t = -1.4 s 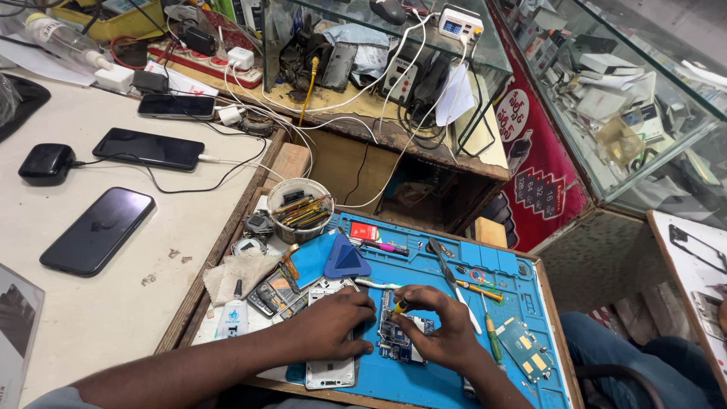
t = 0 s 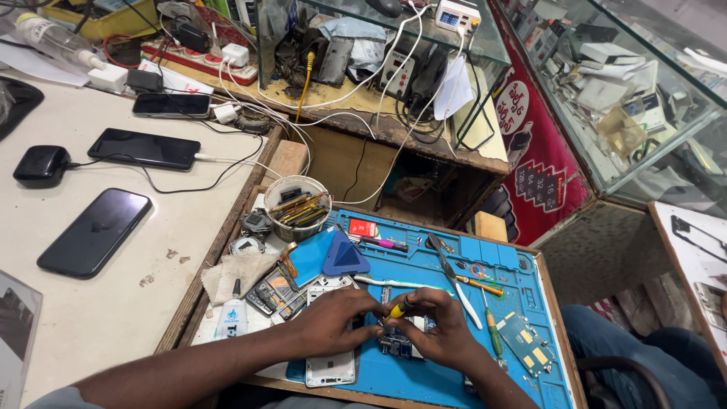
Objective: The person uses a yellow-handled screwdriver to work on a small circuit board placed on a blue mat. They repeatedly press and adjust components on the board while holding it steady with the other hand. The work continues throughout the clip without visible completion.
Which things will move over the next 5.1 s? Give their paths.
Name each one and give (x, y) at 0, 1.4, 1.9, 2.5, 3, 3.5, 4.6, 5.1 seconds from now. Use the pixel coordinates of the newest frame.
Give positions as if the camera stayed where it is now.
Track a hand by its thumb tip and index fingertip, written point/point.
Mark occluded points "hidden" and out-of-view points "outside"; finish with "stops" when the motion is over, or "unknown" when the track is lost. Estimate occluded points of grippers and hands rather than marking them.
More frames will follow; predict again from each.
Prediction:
yellow and black screwdriver: (398, 310) (402, 308) (407, 305) (409, 304) (407, 304) (407, 302) (413, 285) (407, 288)
left hand: (381, 336)/(384, 315) (381, 331)/(387, 306) (382, 318)/(390, 313) (382, 328)/(389, 318) (383, 327)/(388, 318) (385, 332)/(387, 317) (377, 345)/(384, 312) (374, 346)/(382, 313)
right hand: (394, 324)/(411, 296) (396, 324)/(418, 293) (403, 320)/(428, 286) (404, 318)/(430, 283) (404, 319)/(429, 282) (403, 318)/(429, 282) (409, 298)/(426, 270) (407, 298)/(421, 270)

